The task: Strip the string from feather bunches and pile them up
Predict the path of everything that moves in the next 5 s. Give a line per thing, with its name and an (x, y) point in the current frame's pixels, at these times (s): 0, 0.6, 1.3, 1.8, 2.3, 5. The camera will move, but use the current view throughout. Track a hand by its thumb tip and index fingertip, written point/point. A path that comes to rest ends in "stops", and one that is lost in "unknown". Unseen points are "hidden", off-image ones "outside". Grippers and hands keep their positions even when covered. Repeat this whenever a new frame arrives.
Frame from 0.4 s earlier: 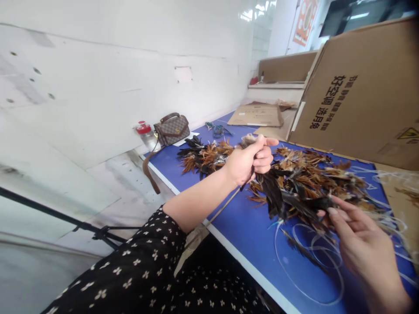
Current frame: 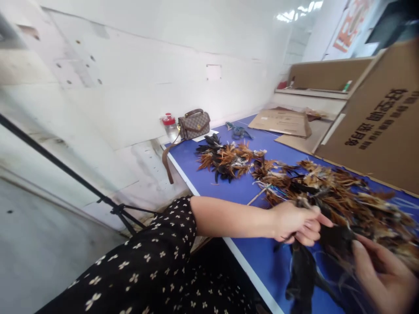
black feather bunch: (302, 257) (289, 221) (292, 256) (299, 233) (286, 258) (281, 171)
white string: (324, 295) (324, 295) (336, 298) (333, 297) (330, 296) hidden
left hand: (322, 210)/(325, 224) (296, 180)/(298, 186) (332, 237)/(340, 231) (310, 196)/(311, 212) (335, 244)/(324, 252) (273, 129)/(284, 134)

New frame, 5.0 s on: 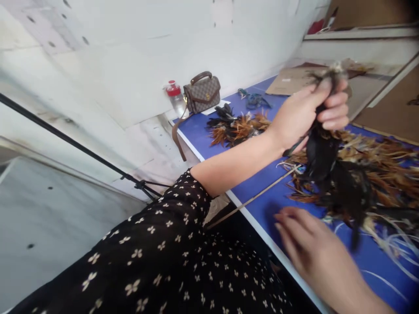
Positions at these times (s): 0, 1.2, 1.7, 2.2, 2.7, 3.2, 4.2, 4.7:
black feather bunch: (326, 144) hidden (306, 191) (316, 247) (320, 220) (297, 199) (326, 238) (321, 252)
white string: hidden (382, 303) (382, 303) (382, 303) (382, 303) (354, 247) (398, 267) outside

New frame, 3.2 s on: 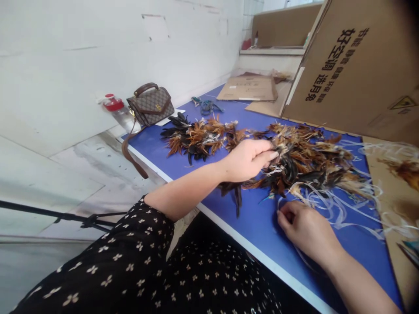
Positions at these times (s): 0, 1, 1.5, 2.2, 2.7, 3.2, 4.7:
black feather bunch: (237, 185) (257, 209) (258, 222) (269, 210) (261, 223) (260, 231) (268, 195)
white string: (288, 209) (306, 213) (319, 216) hidden hidden (296, 216) (296, 216)
left hand: (278, 154)/(270, 165) (312, 181)/(304, 192) (324, 194)/(307, 203) (331, 187)/(311, 192) (314, 217)/(299, 218) (286, 246)/(297, 243) (281, 161)/(282, 170)

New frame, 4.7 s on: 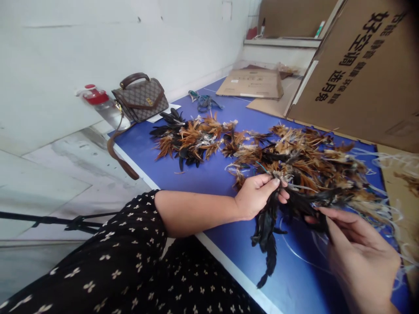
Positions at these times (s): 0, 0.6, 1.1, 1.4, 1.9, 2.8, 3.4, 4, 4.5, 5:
black feather bunch: (267, 218) (269, 215) (272, 231) (271, 227) (267, 227) (274, 234) (263, 253) (260, 254) stops
left hand: (285, 179)/(285, 186) (284, 175)/(283, 182) (295, 190)/(290, 203) (293, 187)/(287, 199) (294, 191)/(288, 200) (297, 188)/(297, 199) (303, 211)/(290, 219) (312, 217)/(293, 228) (302, 219)/(295, 231) (298, 220)/(294, 231)
right hand: (319, 216)/(325, 211) (309, 215)/(306, 211) (289, 214)/(289, 222) (292, 215)/(293, 226) (352, 215)/(344, 206) (345, 212)/(349, 211) (296, 217)/(300, 222) unknown

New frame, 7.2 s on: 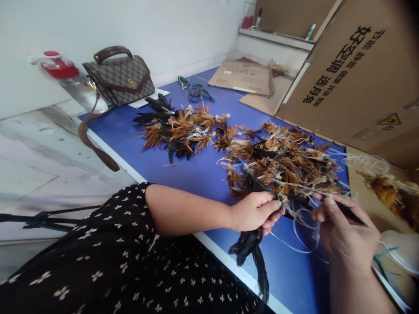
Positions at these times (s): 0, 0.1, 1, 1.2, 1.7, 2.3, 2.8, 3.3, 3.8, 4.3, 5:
black feather bunch: (251, 240) (252, 239) (263, 229) (263, 230) (263, 225) (262, 230) (262, 233) (265, 227) (262, 232) (259, 234) (254, 237)
left hand: (287, 202)/(281, 214) (286, 198)/(280, 210) (283, 190)/(281, 198) (285, 195)/(275, 203) (279, 185)/(276, 199) (285, 187)/(277, 195) (286, 199)/(274, 198) (281, 185)/(274, 198) (280, 183)/(271, 195) (287, 192)/(270, 197) (277, 197)/(277, 204)
right hand: (324, 198)/(327, 196) (327, 196)/(325, 195) (281, 203)/(280, 204) (279, 204)/(278, 209) (307, 202)/(309, 200) (297, 203)/(296, 202) (278, 203)/(276, 203) (297, 202)/(296, 207) (311, 204)/(313, 206) (319, 210)/(323, 205) (314, 204)/(317, 206)

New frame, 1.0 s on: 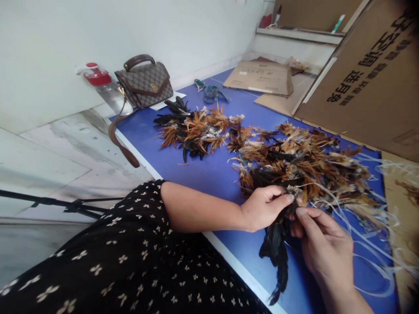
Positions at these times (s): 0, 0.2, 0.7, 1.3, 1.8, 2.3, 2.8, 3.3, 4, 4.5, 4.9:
black feather bunch: (276, 237) (277, 239) (277, 233) (276, 238) (275, 241) (280, 236) (276, 241) (272, 243) (266, 245) (266, 244) (269, 232)
left hand: (301, 197)/(298, 206) (304, 202)/(292, 211) (297, 192)/(292, 207) (304, 194)/(294, 202) (304, 207)/(290, 205) (299, 192)/(290, 205) (298, 190)/(287, 202) (306, 200)/(286, 204) (294, 205)/(293, 212) (293, 201)/(287, 205) (289, 183)/(280, 190)
right hand: (298, 211)/(297, 213) (296, 212)/(294, 217) (330, 212)/(331, 211) (317, 213)/(316, 212) (295, 211)/(292, 211) (317, 211)/(316, 217) (335, 215)/(337, 218) (345, 223)/(350, 218) (339, 216)/(341, 219) (309, 204)/(310, 193) (364, 214)/(366, 209)

